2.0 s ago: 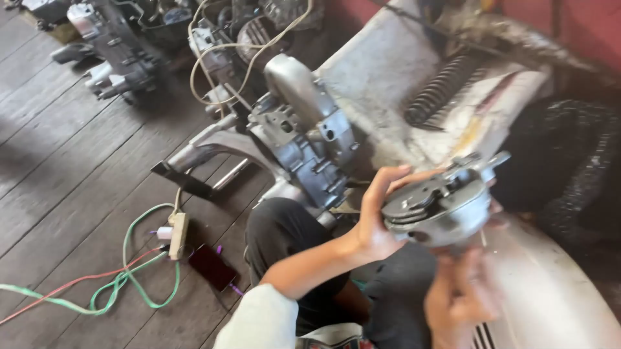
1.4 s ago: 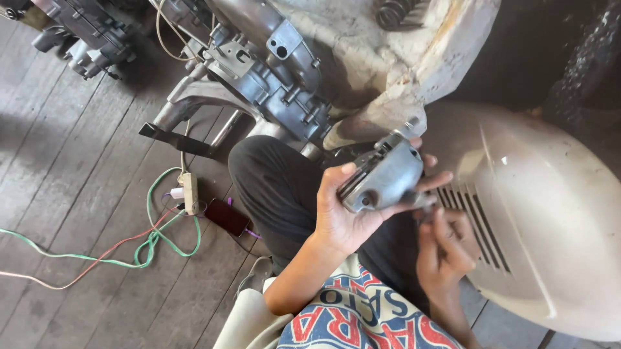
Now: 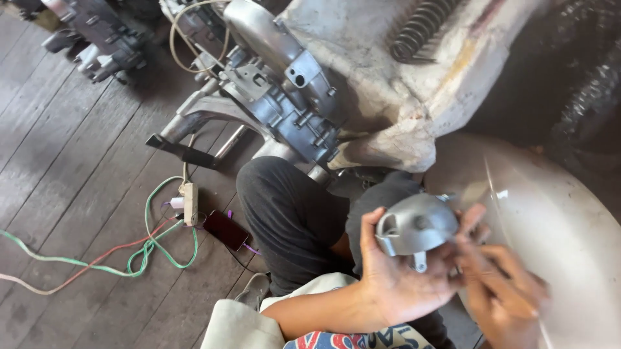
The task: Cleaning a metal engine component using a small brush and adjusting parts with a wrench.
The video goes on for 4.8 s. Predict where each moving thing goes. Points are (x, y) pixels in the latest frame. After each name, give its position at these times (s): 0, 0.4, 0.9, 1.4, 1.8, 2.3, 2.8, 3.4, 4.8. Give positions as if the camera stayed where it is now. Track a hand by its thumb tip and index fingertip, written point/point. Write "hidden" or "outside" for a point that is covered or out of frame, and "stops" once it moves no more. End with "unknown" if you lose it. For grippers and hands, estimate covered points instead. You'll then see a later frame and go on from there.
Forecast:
silver domed metal engine part: (417, 227) (416, 239) (426, 245) (432, 245) (428, 244) (431, 242) (442, 244) (438, 242) (434, 242)
toothbrush with blue handle: (466, 260) (485, 249) (498, 267) (522, 260) (507, 274) (535, 236) (535, 250) (536, 252) (553, 248)
left hand: (380, 209)/(457, 215) (377, 231)/(458, 235) (381, 245)/(474, 226) (386, 247)/(481, 219) (377, 248)/(485, 215) (377, 245)/(489, 212) (388, 245)/(499, 217) (396, 238)/(487, 218) (397, 234)/(490, 246)
right hand: (464, 259)/(462, 240) (488, 266)/(485, 245) (495, 297)/(488, 266) (477, 246)/(473, 226) (492, 272)/(494, 270) (544, 233)/(542, 242) (555, 235)/(549, 247) (558, 244)/(546, 233) (536, 222)/(522, 233)

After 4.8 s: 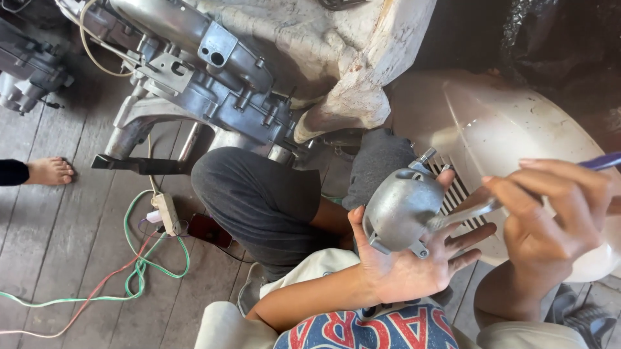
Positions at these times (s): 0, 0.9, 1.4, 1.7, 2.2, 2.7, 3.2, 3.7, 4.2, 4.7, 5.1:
silver domed metal engine part: (402, 210) (404, 215) (405, 209) (393, 208) (387, 208) (389, 210) (397, 213) (402, 213) stops
toothbrush with blue handle: (519, 193) (492, 206) (509, 202) (479, 207) (516, 201) (514, 196) (528, 199) (520, 199) (503, 201) (478, 207) (502, 196)
left hand: (361, 212)/(460, 199) (364, 216)/(448, 177) (365, 213)/(449, 173) (361, 207)/(437, 171) (362, 212)/(428, 178) (360, 210)/(433, 178) (361, 205)/(442, 176) (366, 208)/(448, 182) (367, 207)/(453, 191) (361, 205)/(457, 207) (359, 211)/(433, 236)
right hand: (499, 168)/(486, 183) (457, 207)/(450, 213) (474, 192)/(469, 202) (449, 194)/(441, 202) (470, 174)/(467, 182) (478, 188)/(469, 185) (491, 180)/(484, 188) (488, 178)/(484, 186) (483, 179)/(471, 185) (465, 195)/(451, 197) (493, 180)/(476, 177)

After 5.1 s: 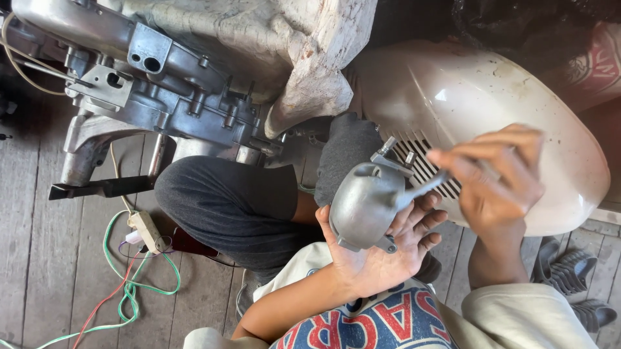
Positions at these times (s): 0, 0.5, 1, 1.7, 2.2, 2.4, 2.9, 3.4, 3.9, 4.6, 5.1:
silver domed metal engine part: (367, 205) (373, 213) (376, 212) (380, 209) (380, 210) (384, 210) (387, 213) stops
toothbrush with blue handle: (461, 168) (465, 167) (465, 170) (463, 171) (462, 198) (453, 207) (461, 193) (473, 196) (465, 210) (457, 219) (452, 224)
left hand: (324, 206)/(399, 220) (327, 209)/(410, 203) (327, 209)/(409, 206) (336, 202)/(415, 199) (337, 205)/(418, 199) (339, 211)/(413, 205) (344, 215)/(412, 206) (343, 215)/(415, 205) (344, 215)/(419, 206) (347, 215)/(423, 200) (341, 216)/(413, 202)
right hand: (451, 152)/(434, 153) (462, 147)/(445, 149) (458, 149)/(439, 153) (452, 159)/(434, 159) (438, 190)/(432, 186) (421, 214)/(412, 211) (449, 186)/(431, 179) (463, 195)/(471, 190) (451, 221)/(451, 197) (429, 216)/(437, 218) (419, 232)/(430, 223)

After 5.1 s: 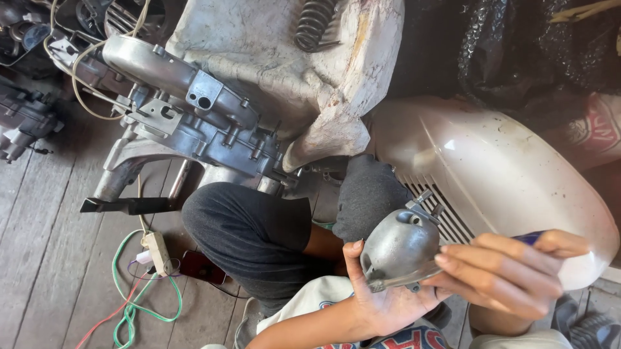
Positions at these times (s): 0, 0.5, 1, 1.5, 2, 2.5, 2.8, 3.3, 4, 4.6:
silver domed metal engine part: (400, 246) (401, 247) (402, 247) (405, 251) (408, 242) (405, 243) (405, 240) (405, 241) (414, 275) (398, 243)
toothbrush with blue handle: (464, 260) (475, 252) (500, 235) (493, 238) (466, 250) (474, 251) (469, 244) (478, 239) (504, 284) (496, 234)
left hand: (359, 242)/(427, 236) (357, 241)/(433, 240) (363, 243)/(429, 230) (370, 263)/(435, 226) (375, 241)/(436, 230) (373, 243)/(434, 218) (370, 239)/(436, 223) (372, 245)/(431, 227) (408, 323)/(430, 236) (368, 264)/(416, 226)
right hand: (431, 265)/(442, 257) (449, 255)/(470, 253) (472, 226)/(501, 232) (462, 229)/(486, 231) (433, 253)/(452, 248) (445, 252)/(469, 251) (438, 240)/(465, 239) (451, 229)/(478, 249) (504, 296)/(498, 278) (474, 228)/(508, 224)

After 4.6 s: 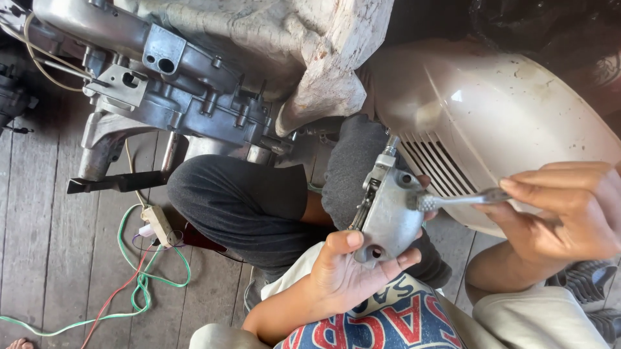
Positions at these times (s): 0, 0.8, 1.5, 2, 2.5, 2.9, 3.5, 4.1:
toothbrush with blue handle: (500, 196) (503, 192) (496, 193) (498, 201) (484, 210) (484, 211) (475, 216) (471, 227)
left hand: (359, 238)/(410, 192) (371, 242)/(405, 200) (373, 245)/(400, 197) (376, 245)/(394, 203) stops
right hand: (474, 191)/(514, 184) (483, 189)/(509, 180) (467, 192)/(490, 181) (472, 195)/(490, 196) (459, 205)/(475, 199) (465, 207)/(483, 196) (451, 208)/(472, 210) (445, 226)/(470, 217)

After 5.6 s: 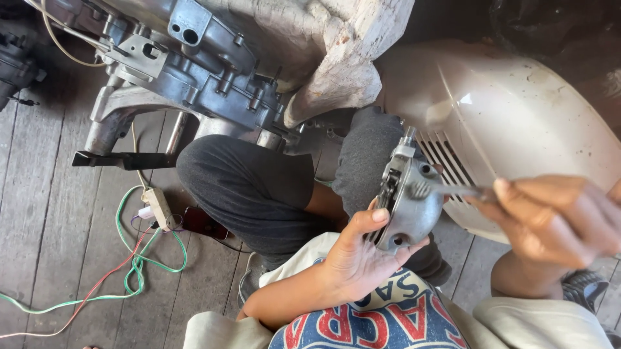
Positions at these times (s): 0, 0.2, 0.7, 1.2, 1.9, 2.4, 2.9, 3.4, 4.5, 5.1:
silver domed metal engine part: (408, 202) (408, 201) (409, 201) (410, 203) (415, 207) (414, 207) (413, 205) (383, 198) (393, 204) (390, 200)
toothbrush with blue handle: (497, 194) (499, 193) (499, 195) (498, 196) (492, 206) (489, 198) (497, 198) (477, 207) (474, 208) (485, 202)
left hand: (383, 217)/(404, 191) (381, 217)/(405, 189) (382, 216)/(402, 193) (382, 218)/(406, 193) (387, 221)/(408, 198) (386, 224)/(408, 194) (387, 223)/(409, 194) (339, 192)/(432, 175) (350, 200)/(428, 184) (349, 199)/(418, 183)
right hand: (476, 185)/(502, 187) (475, 181)/(503, 187) (477, 186)/(505, 190) (476, 189)/(503, 193) (472, 203)/(496, 203) (467, 191)/(496, 193) (469, 194)/(500, 195) (453, 205)/(472, 200) (454, 206)/(471, 204) (461, 193)/(483, 203)

